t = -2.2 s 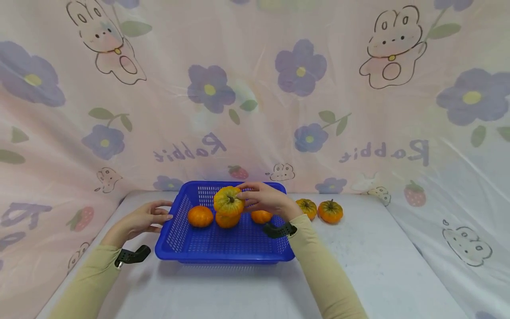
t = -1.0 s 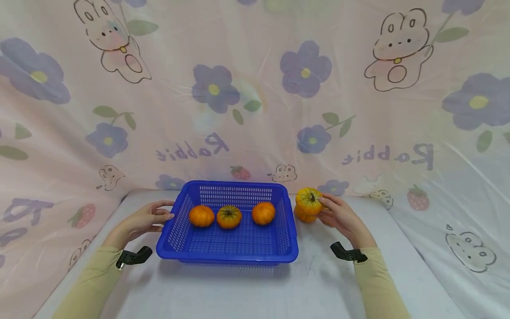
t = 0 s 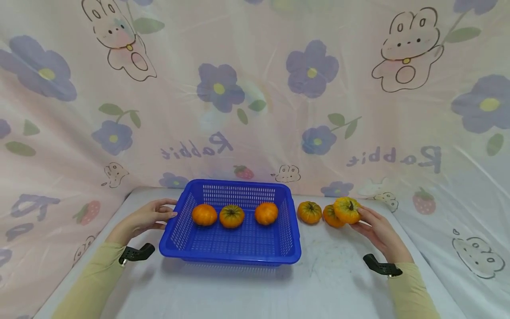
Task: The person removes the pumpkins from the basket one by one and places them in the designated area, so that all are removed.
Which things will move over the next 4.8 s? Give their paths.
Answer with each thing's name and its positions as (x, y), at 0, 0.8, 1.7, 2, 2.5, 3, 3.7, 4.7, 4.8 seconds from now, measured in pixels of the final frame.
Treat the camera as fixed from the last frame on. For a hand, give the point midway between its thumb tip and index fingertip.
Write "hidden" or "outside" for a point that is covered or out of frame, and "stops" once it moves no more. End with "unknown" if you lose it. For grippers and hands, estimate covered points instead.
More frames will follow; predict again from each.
small orange pumpkin: (347, 210) (363, 215) (363, 219) stops
right hand: (363, 208) (376, 216) (380, 221) (378, 220) (378, 222) (383, 224) (385, 220) (335, 190) (328, 189)

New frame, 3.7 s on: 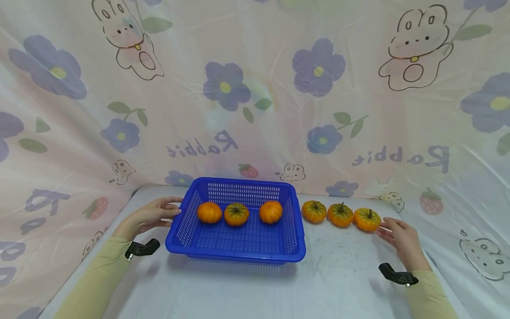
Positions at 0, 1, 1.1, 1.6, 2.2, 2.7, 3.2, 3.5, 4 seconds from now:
right hand: (391, 220) (340, 190) (333, 188) (303, 184) (279, 189) (268, 193) (266, 197) stops

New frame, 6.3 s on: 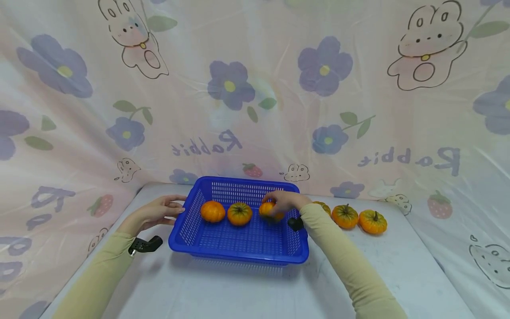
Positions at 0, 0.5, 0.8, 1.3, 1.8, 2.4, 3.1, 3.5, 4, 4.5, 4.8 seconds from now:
small orange pumpkin: (271, 211) (270, 213) (270, 213) (269, 212) (270, 210) (280, 206) (305, 204) (320, 209) (330, 225) (328, 238) (327, 242)
right hand: (268, 210) (267, 210) (268, 211) (269, 210) (271, 206) (285, 199) (315, 198) (333, 204) (345, 221) (341, 234) (340, 238)

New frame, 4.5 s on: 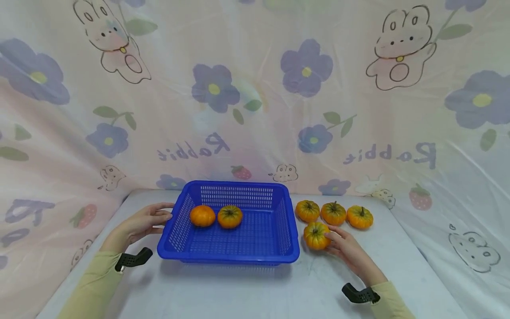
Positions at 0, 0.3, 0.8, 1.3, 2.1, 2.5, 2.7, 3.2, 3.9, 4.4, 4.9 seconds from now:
right hand: (329, 231) (329, 234) (327, 237) (326, 236) (327, 237) (328, 238) (329, 238) (328, 238) (334, 213) (310, 197) (282, 191)

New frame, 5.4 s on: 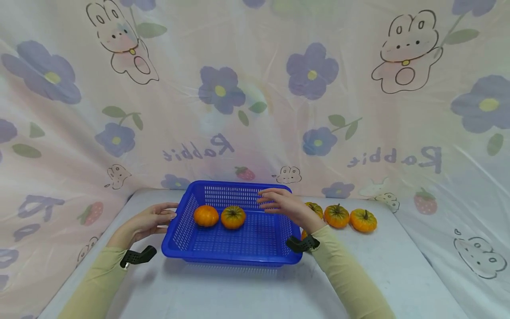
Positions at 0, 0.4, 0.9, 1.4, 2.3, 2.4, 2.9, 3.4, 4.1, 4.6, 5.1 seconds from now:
small orange pumpkin: (233, 218) (233, 218) (233, 218) (233, 218) (233, 217) (233, 217) (232, 218) (232, 219) (234, 211) (241, 201) (255, 193)
right hand: (263, 194) (253, 195) (248, 197) (245, 199) (241, 208) (241, 208) (240, 212) (239, 215) (239, 206) (246, 195) (260, 187)

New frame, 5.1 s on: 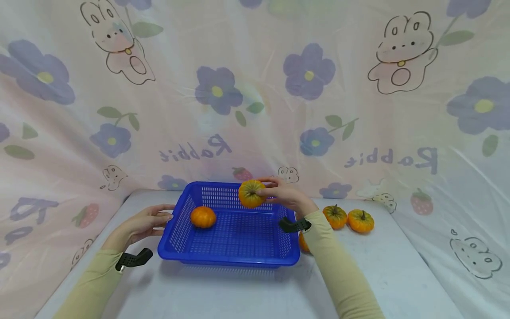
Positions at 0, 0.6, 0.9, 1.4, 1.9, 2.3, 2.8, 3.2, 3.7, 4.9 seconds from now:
small orange pumpkin: (253, 194) (278, 193) (289, 196) (308, 207) (329, 217) (335, 229) (340, 240) stops
right hand: (258, 188) (285, 187) (297, 191) (319, 202) (341, 214) (349, 226) (353, 238) (353, 240) (353, 238) (361, 238)

